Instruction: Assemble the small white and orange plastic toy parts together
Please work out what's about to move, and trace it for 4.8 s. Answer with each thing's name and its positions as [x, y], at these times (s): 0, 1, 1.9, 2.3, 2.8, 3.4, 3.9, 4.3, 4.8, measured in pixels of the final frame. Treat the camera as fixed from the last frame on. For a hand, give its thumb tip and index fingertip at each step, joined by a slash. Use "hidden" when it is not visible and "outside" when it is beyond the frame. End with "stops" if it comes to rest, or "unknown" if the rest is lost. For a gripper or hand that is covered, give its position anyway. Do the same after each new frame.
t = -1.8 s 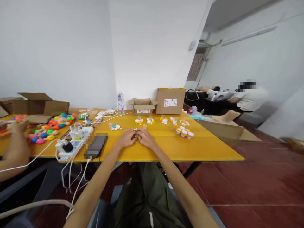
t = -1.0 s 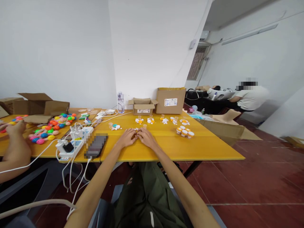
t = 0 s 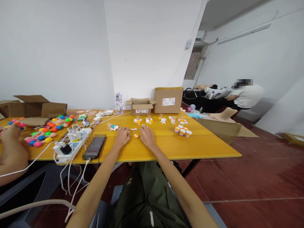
left hand: [126, 133]/[130, 133] [128, 134]/[132, 132] [128, 133]/[131, 133] [135, 139]/[137, 135] [139, 136]/[139, 133] stops

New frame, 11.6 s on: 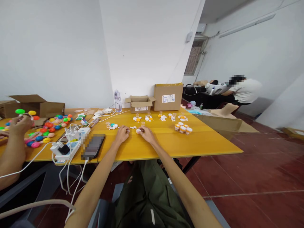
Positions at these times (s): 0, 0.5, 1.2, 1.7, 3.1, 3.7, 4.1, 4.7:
left hand: [127, 131]/[130, 132] [130, 130]/[132, 128] [130, 129]/[131, 131] [128, 128]/[129, 129] [135, 131]/[132, 129] stops
right hand: [138, 132]/[137, 131] [139, 131]/[136, 131] [133, 135]/[128, 133] [130, 135]/[127, 135] [135, 129]/[131, 130] stops

